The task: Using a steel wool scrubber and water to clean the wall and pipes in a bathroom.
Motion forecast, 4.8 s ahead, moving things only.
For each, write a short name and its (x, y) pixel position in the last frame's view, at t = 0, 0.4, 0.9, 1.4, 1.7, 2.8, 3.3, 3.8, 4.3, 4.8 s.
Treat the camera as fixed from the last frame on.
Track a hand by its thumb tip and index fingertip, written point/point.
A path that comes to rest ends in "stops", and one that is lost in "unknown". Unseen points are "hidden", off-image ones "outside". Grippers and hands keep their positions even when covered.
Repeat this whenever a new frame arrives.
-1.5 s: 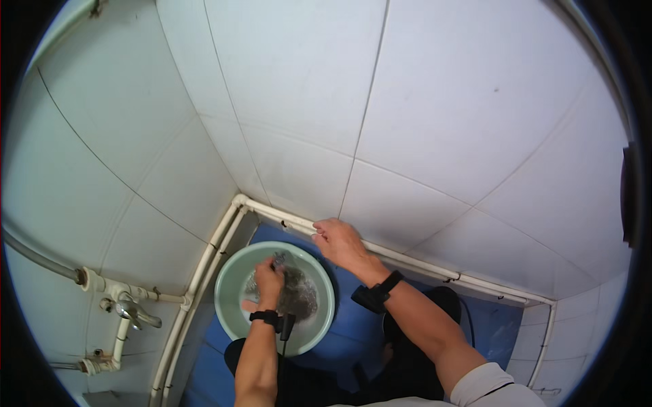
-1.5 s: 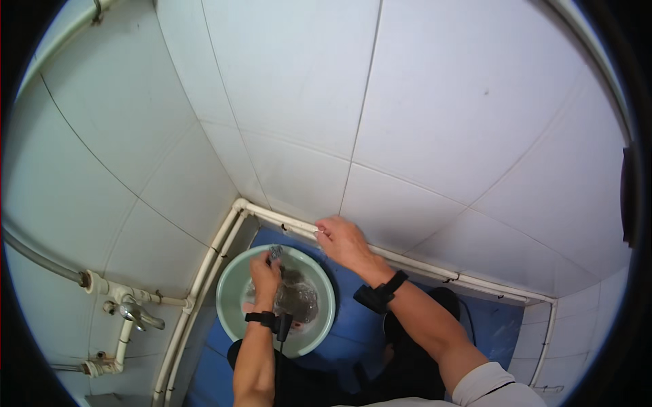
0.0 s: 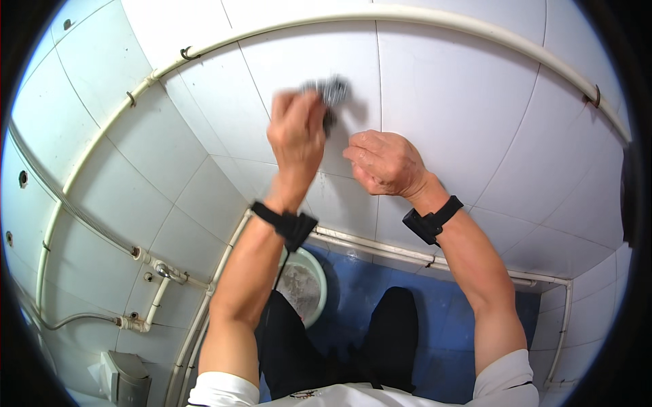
steel wool scrubber: (328, 99) (320, 140) (317, 151) (327, 118) (338, 128) (263, 118) (227, 63) (239, 83) (255, 119) (277, 140)
left hand: (318, 108)/(318, 100) (311, 137)/(309, 128) (310, 147)/(306, 141) (322, 123)/(317, 114) (325, 123)/(325, 114) (267, 122)/(265, 120) (233, 71)/(225, 61) (239, 94)/(235, 88) (255, 125)/(252, 119) (280, 142)/(276, 137)
right hand: (361, 161)/(354, 155) (359, 156)/(351, 151) (361, 158)/(351, 156) (372, 130)/(363, 125) (375, 134)/(362, 128) (274, 125)/(255, 108) (245, 66)/(237, 61) (251, 89)/(242, 84) (262, 124)/(253, 117) (288, 143)/(278, 136)

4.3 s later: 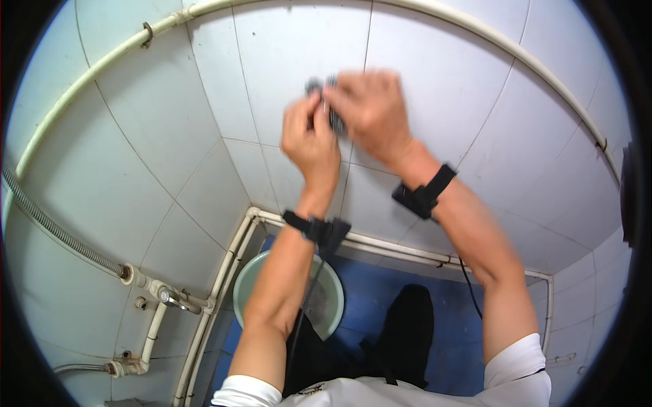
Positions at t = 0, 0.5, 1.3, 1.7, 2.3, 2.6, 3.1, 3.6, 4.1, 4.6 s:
steel wool scrubber: (328, 100) (350, 130) (376, 174) (397, 157) (434, 175) (447, 172) (402, 159) (326, 152) (313, 141) (299, 142)
left hand: (324, 107)/(320, 98) (348, 132)/(345, 127) (373, 167)/(372, 163) (389, 160)/(389, 155) (427, 175)/(430, 170) (439, 168)/(444, 162) (398, 174)/(399, 150) (327, 154)/(321, 134) (318, 144)/(311, 128) (301, 143)/(294, 128)
right hand: (340, 107)/(332, 96) (365, 136)/(358, 126) (391, 171)/(383, 163) (411, 163)/(406, 154) (443, 181)/(442, 170) (455, 176)/(456, 165) (416, 163)/(413, 154) (338, 149)/(335, 144) (329, 138)/(323, 132) (310, 135)/(309, 132)

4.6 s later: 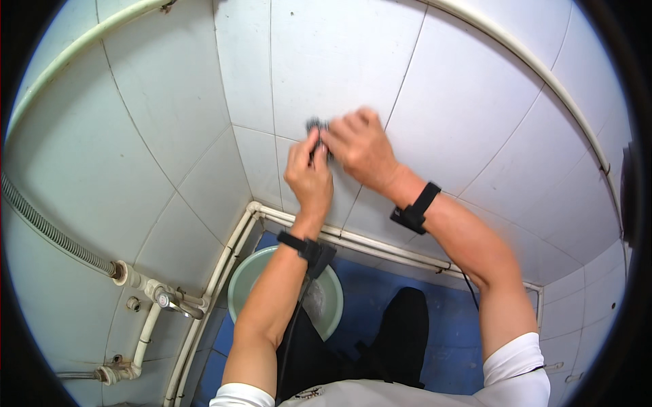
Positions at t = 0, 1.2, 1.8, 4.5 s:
steel wool scrubber: (320, 136) (275, 85) outside (275, 286)
left hand: (321, 138)/(315, 122) (268, 95)/(260, 77) outside/(261, 5) (278, 291)/(276, 275)
right hand: (334, 131)/(333, 127) (309, 100)/(293, 85) (408, 82)/(405, 80) (388, 216)/(383, 214)

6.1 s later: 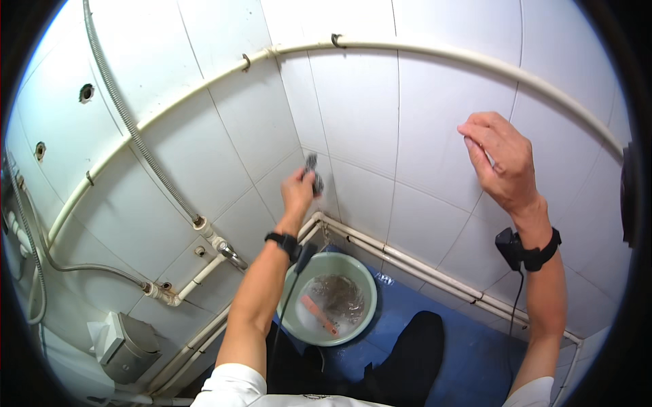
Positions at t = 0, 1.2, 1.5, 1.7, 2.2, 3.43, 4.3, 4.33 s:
steel wool scrubber: (313, 176) (325, 73) (344, 84) (302, 71) (305, 93) (325, 101) (301, 138) (301, 136)
left hand: (312, 174)/(313, 172) (319, 69)/(315, 62) (339, 80)/(337, 72) (305, 64)/(301, 60) (302, 87)/(296, 81) (319, 98)/(310, 103) (300, 136)/(293, 132) (300, 133)/(294, 129)
right hand: (471, 141)/(466, 134) (460, 59)/(442, 48) (465, 61)/(448, 51) (459, 60)/(441, 50) (461, 59)/(445, 50) (493, 94)/(478, 84) (392, 163)/(379, 152) (388, 166)/(377, 156)

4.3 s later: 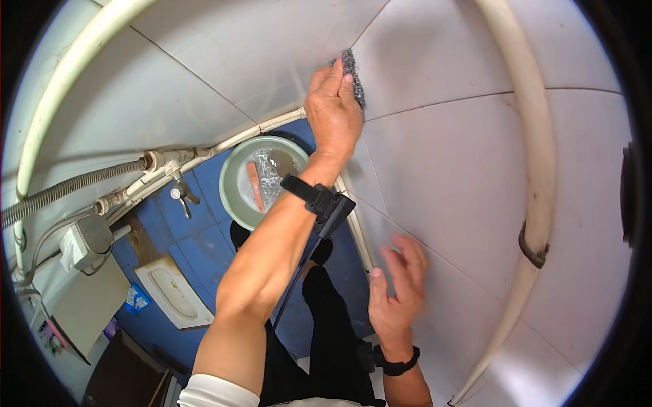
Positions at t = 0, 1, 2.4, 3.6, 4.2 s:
steel wool scrubber: (349, 78) (384, 70) (419, 96) (374, 53) (413, 114)
left hand: (353, 73)/(348, 55) (379, 73)/(372, 47) (405, 113)/(416, 83) (357, 77)/(360, 55) (390, 154)/(396, 111)
right hand: (385, 269)/(389, 251) (399, 163)/(400, 134) (399, 211)/(426, 131) (350, 132)/(384, 79) (384, 203)/(407, 123)

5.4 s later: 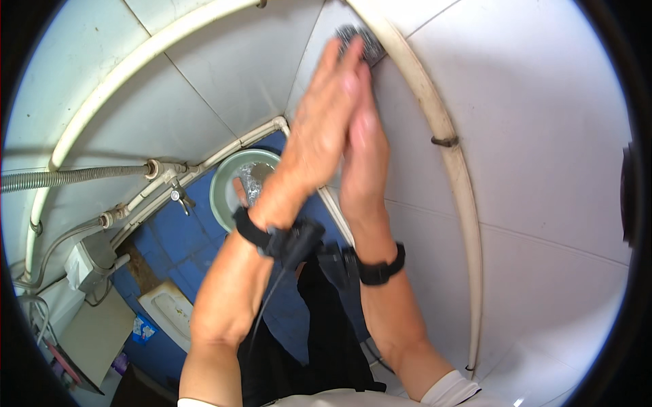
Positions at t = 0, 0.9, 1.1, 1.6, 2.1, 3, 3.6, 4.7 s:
steel wool scrubber: (360, 46) (425, 135) (443, 198) (450, 247) (426, 201) (402, 182) (363, 126) (316, 87)
left hand: (363, 91)/(364, 56) (420, 198)/(430, 142) (438, 248)/(450, 192) (440, 274)/(452, 230) (422, 234)/(426, 185) (397, 209)/(394, 165) (357, 154)/(363, 124) (324, 121)/(328, 89)
right hand: (373, 130)/(373, 87) (426, 233)/(435, 177) (431, 274)/(444, 211) (432, 304)/(445, 238) (421, 266)/(423, 189) (393, 253)/(396, 177) unknown

